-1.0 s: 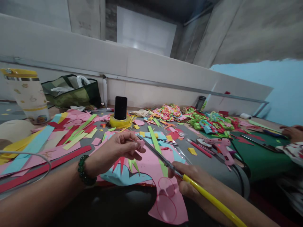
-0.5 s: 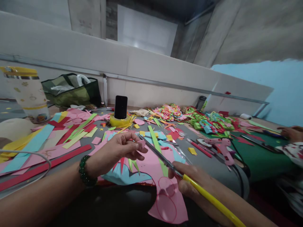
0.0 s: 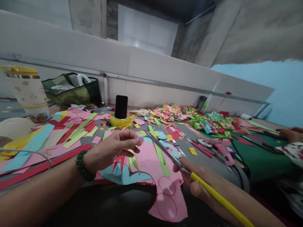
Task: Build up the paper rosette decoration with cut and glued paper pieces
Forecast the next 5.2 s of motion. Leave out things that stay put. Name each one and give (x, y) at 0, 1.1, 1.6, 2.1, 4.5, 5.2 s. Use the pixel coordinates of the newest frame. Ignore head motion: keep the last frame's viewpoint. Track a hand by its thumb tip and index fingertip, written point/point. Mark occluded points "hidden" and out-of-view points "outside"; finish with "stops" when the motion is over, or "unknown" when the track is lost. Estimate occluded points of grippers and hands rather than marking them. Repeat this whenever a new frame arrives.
yellow-handled scissors: (189, 173) (187, 178) (186, 182) (185, 181) (185, 176) (182, 176)
small pink paper cutout: (140, 141) (139, 144) (139, 150) (138, 146) (141, 144) (141, 145)
left hand: (142, 141)/(139, 143) (141, 145)/(138, 143) (141, 150)/(140, 148) (139, 147)/(138, 144) (143, 145)/(139, 144) (143, 146)/(139, 147)
right hand: (189, 185)/(176, 177) (186, 185)/(179, 188) (188, 188)/(174, 175) (187, 191)/(172, 180) (185, 183)/(173, 182) (178, 177)/(175, 185)

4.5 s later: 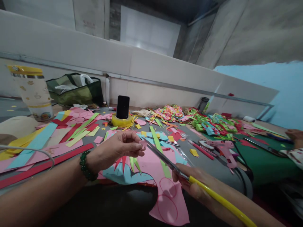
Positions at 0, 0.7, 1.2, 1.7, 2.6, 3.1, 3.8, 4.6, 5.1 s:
yellow-handled scissors: (187, 177) (184, 177) (192, 165) (198, 154) (193, 152) stops
small pink paper cutout: (143, 144) (143, 145) (142, 145) (143, 142) (139, 133) (137, 131) (135, 130) (136, 130) (134, 128)
left hand: (144, 146)/(141, 145) (145, 146)/(141, 147) (144, 145)/(141, 144) (143, 142)/(140, 143) (139, 133)/(138, 135) (139, 132)/(135, 134) (138, 136)/(141, 136) (138, 133)/(135, 133) (138, 130)/(137, 131)
right hand: (187, 184)/(174, 183) (180, 178)/(176, 186) unknown

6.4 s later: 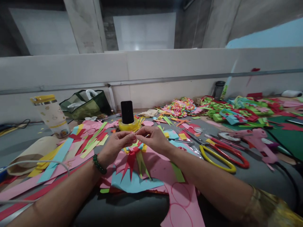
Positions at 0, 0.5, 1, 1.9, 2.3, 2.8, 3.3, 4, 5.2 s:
small pink paper cutout: (135, 136) (136, 137) (136, 138) (122, 131) (122, 133) (135, 139) (136, 143) (147, 122) (161, 109)
small pink paper cutout: hidden hidden hidden (143, 131) (154, 146) hidden hidden hidden hidden
left hand: (135, 135)/(137, 136) (136, 137)/(135, 138) (138, 140)/(135, 140) (123, 132)/(119, 133) (124, 134)/(121, 135) (133, 141)/(137, 140) (138, 143)/(135, 145) (112, 137)/(108, 137) (100, 126)/(99, 129)
right hand: (136, 136)/(135, 137) (140, 134)/(139, 131) (137, 136)/(139, 129) (145, 132)/(142, 126) (157, 145)/(157, 143) (136, 140)/(134, 136) (139, 145)/(133, 136) (149, 122)/(148, 122) (161, 107)/(159, 114)

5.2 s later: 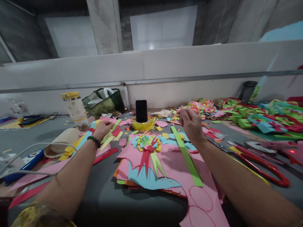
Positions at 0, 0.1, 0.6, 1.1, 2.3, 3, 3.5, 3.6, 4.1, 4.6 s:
small yellow paper piece: (202, 141) (202, 141) (202, 141) (202, 141) (202, 141) (202, 141) (202, 141) (199, 131) (179, 137) (179, 137)
left hand: (116, 123)/(115, 126) (118, 126)/(116, 127) (124, 130)/(122, 127) (125, 127)/(123, 125) unknown
right hand: (180, 108)/(178, 116) (178, 110)/(177, 116) (177, 111)/(176, 122) (173, 114)/(173, 125) (197, 104)/(189, 107) (194, 127)/(197, 130) (198, 136)/(200, 136) (198, 132)/(200, 131) (189, 125)/(188, 126) (208, 120)/(208, 123)

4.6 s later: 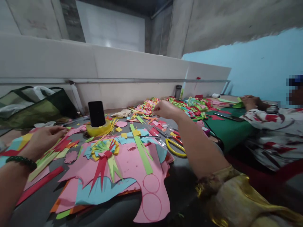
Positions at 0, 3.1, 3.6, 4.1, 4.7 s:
small red paper piece: hidden hidden hidden (141, 107) (103, 124)
left hand: (68, 131)/(67, 133) (64, 131)/(65, 134) (71, 137)/(68, 141) (66, 126)/(65, 130) (99, 127)/(102, 130)
right hand: (154, 113)/(154, 115) (147, 117)/(147, 115) (147, 114)/(148, 113) (140, 109)/(140, 109) (105, 123)/(107, 124)

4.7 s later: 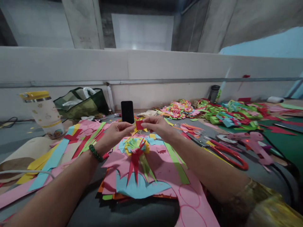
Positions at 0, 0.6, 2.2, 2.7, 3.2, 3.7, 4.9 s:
small red paper piece: (139, 125) (141, 136) (174, 118) hidden hidden hidden hidden
left hand: (137, 128)/(137, 131) (140, 136)/(137, 142) (81, 129)/(77, 127) (81, 130)/(79, 128) (98, 136)/(96, 134) (99, 135)/(97, 133) (98, 133)/(96, 131)
right hand: (141, 125)/(142, 126) (138, 134)/(139, 139) (171, 118)/(171, 119) (178, 121)/(178, 120) (176, 118)/(174, 118) (174, 118)/(172, 119) (172, 119)/(170, 121)

